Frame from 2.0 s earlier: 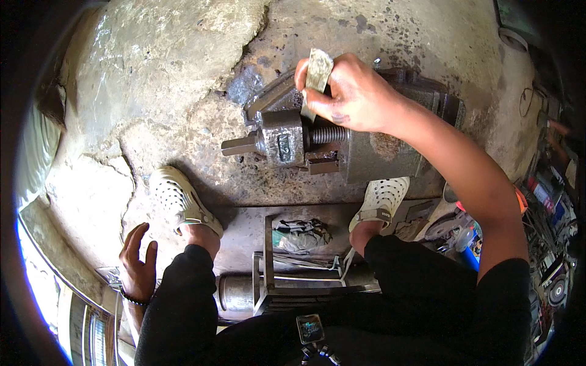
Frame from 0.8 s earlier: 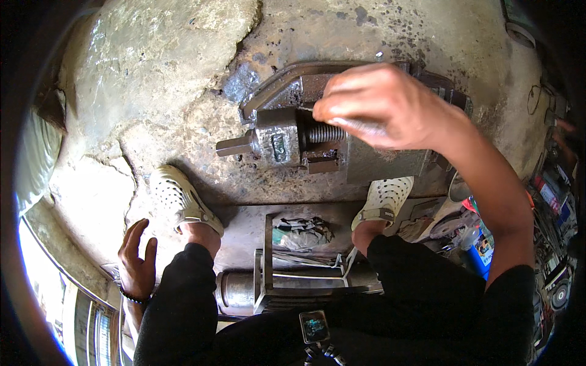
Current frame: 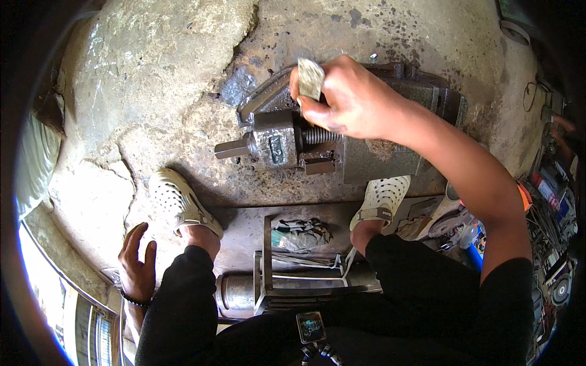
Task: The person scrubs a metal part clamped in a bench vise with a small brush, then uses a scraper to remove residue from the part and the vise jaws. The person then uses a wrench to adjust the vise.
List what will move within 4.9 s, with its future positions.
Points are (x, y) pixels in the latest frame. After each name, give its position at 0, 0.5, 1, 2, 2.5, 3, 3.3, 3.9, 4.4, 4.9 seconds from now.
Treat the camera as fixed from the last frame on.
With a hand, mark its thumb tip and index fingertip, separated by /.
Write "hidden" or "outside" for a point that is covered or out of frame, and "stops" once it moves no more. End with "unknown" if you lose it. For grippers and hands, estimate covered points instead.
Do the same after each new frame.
flat metal scraper: (309, 88) (297, 85) (297, 72) (348, 33) (399, 72) (357, 221) (346, 188) (344, 190) (337, 187) (327, 188)
left hand: (149, 245)/(143, 224) (148, 246)/(142, 226) (148, 245)/(142, 225) (147, 245)/(141, 226) (143, 243)/(136, 223) (164, 216)/(156, 195) (158, 210)/(151, 189) (160, 204)/(154, 183) (166, 207)/(160, 187) (163, 207)/(157, 187)
right hand: (308, 100)/(306, 96) (299, 99)/(297, 96) (291, 85)/(293, 85) (324, 45)/(319, 44) (389, 57)/(389, 45) (370, 230)/(344, 223) (364, 206)/(337, 187) (353, 194)/(341, 179) (344, 202)/(332, 187) (332, 198)/(324, 183)

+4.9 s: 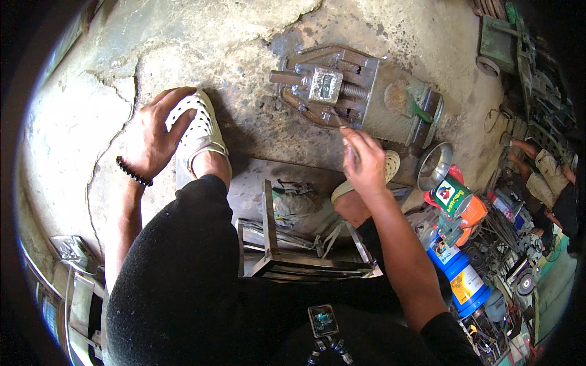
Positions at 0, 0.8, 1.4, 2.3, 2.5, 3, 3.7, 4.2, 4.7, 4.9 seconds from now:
flat metal scraper: (346, 135) (349, 135) (349, 133) (342, 134) (332, 128) (358, 130) (370, 127) (354, 123) (352, 127) (361, 124)
left hand: (189, 111)/(192, 89) (188, 114)/(191, 92) (188, 115)/(189, 95) (186, 115)/(185, 96) (184, 116)/(186, 95) (181, 117)/(182, 96) stops
right hand: (348, 146)/(345, 130) (350, 143)/(346, 126) (349, 141)/(342, 125) (345, 137)/(339, 124) (337, 138)/(331, 124) (363, 140)/(357, 125) (375, 132)/(369, 122) (355, 126)/(351, 116) (356, 130)/(351, 118) (362, 125)/(359, 115)

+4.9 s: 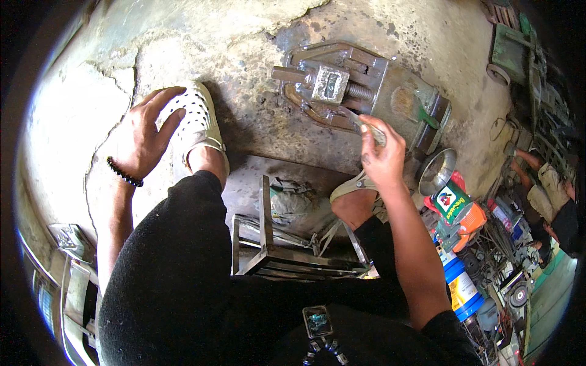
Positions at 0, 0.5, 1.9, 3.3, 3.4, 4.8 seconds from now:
flat metal scraper: (365, 126) (366, 128) (359, 131) (339, 133) (339, 133) (371, 131)
right hand: (366, 128)/(363, 117) (364, 131)/(361, 118) (357, 138)/(356, 123) (336, 139)/(334, 124) (340, 139)/(338, 124) (373, 134)/(369, 123)

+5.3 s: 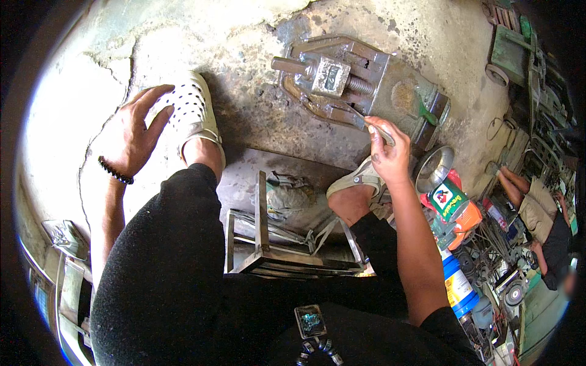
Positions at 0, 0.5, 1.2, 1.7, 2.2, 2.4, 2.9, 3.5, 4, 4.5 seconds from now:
flat metal scraper: (373, 124) (364, 122) (328, 147) (346, 160) (360, 146) (357, 155) (349, 132) (339, 130) (338, 125) (355, 127)
right hand: (376, 130)/(370, 118) (362, 124)/(356, 112) (329, 155)/(324, 142) (353, 153)/(354, 152) (369, 145)/(372, 145) (361, 156)/(361, 148) (351, 137)/(354, 128) (335, 129)/(340, 121) (337, 130)/(342, 121) (356, 123)/(352, 118)

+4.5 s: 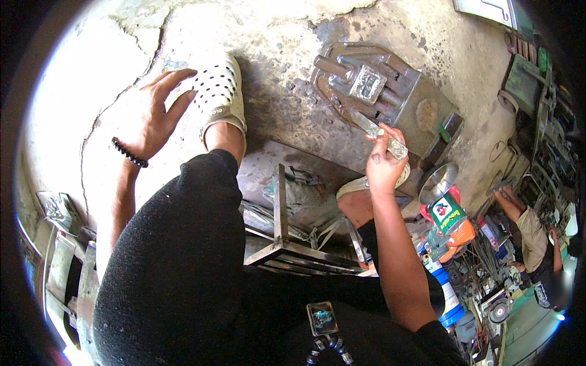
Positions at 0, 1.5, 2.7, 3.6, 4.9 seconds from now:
flat metal scraper: (379, 135) (356, 120) (365, 139) (340, 132) (356, 131)
right hand: (381, 131)/(378, 125) (355, 121)/(359, 109) (362, 136)/(364, 123) (334, 148)/(335, 124) (346, 148)/(350, 124)

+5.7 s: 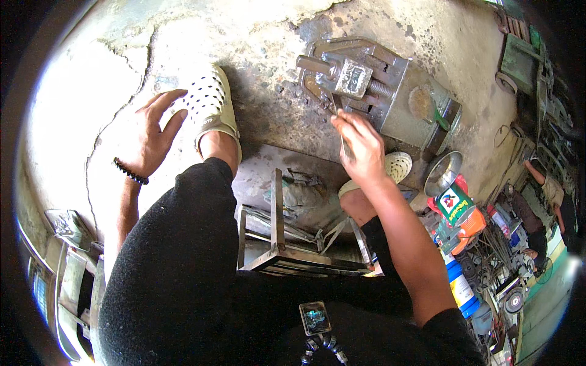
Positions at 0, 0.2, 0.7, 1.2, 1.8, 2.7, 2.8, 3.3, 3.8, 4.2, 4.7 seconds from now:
flat metal scraper: (341, 128) (338, 129) (343, 132) (349, 130) (348, 132) (343, 138) (344, 155) (346, 136) (319, 157) (345, 136) (352, 125)
right hand: (341, 144)/(334, 121) (341, 146)/(331, 121) (347, 147)/(336, 128) (347, 149)/(339, 126) (345, 151)/(340, 128) (353, 157)/(338, 143) (350, 163)/(335, 150) (343, 160)/(334, 138) (329, 158)/(319, 145) (345, 147)/(339, 130) (350, 129)/(344, 116)

